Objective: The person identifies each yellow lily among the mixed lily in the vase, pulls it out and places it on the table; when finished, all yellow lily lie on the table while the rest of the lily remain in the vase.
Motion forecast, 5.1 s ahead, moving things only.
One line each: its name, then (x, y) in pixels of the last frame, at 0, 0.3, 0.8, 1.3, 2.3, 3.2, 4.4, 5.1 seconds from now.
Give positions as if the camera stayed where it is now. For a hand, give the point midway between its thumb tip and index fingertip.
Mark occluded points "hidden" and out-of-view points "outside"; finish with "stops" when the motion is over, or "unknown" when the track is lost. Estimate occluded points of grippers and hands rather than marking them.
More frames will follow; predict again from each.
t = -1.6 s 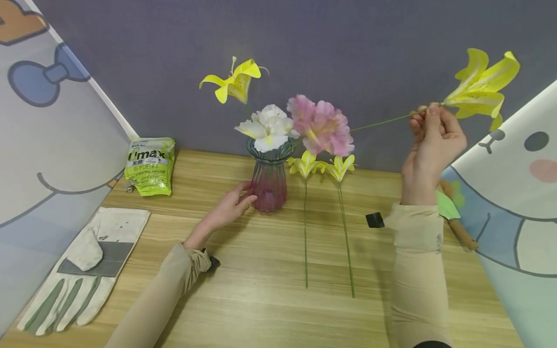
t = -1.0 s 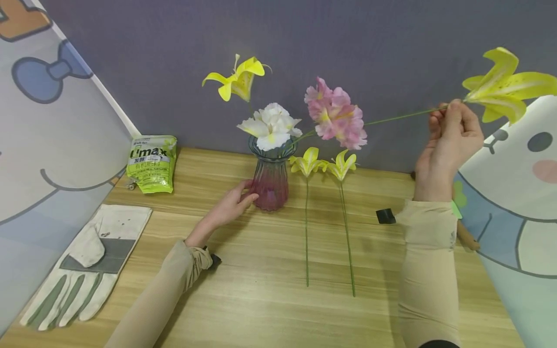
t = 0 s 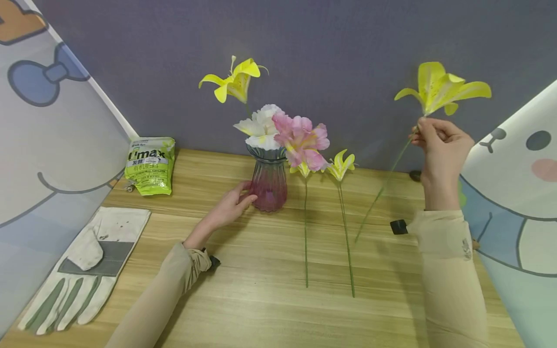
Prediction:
yellow artificial lily: (438, 93) (407, 117) (391, 151) (377, 165) (373, 169) (370, 172) stops
right hand: (427, 115) (406, 140) (395, 171) (384, 184) (385, 183) (350, 140) (243, 131) (242, 110)

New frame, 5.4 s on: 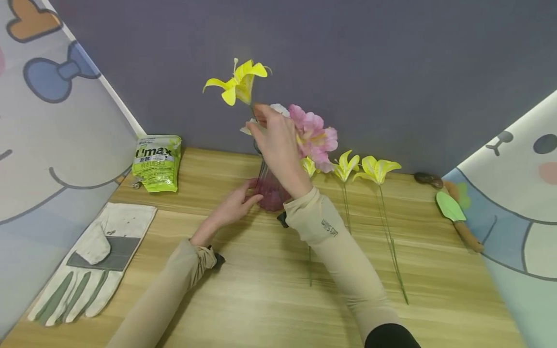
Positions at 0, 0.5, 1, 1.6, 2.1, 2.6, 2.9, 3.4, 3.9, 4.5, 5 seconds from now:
yellow artificial lily: (239, 83) (227, 95) (230, 110) (260, 120) (300, 116) (327, 113) (340, 110) (353, 103) (368, 102) (402, 94) (441, 92)
right hand: (245, 111) (243, 120) (243, 130) (271, 142) (293, 138) (307, 130) (314, 126) (322, 124) (333, 121) (360, 113) (390, 105)

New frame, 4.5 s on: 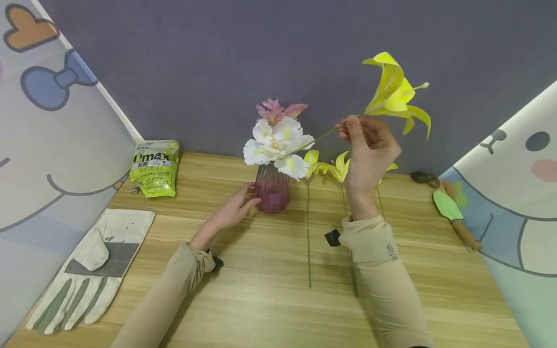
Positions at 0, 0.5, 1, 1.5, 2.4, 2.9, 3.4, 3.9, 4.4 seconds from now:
yellow artificial lily: (393, 97) (431, 93) (445, 86) (478, 83) (528, 78) (533, 72) (449, 100) (426, 149) (419, 173)
right hand: (353, 115) (383, 107) (394, 101) (421, 97) (482, 86) (499, 91) (440, 128) (433, 173) (428, 193)

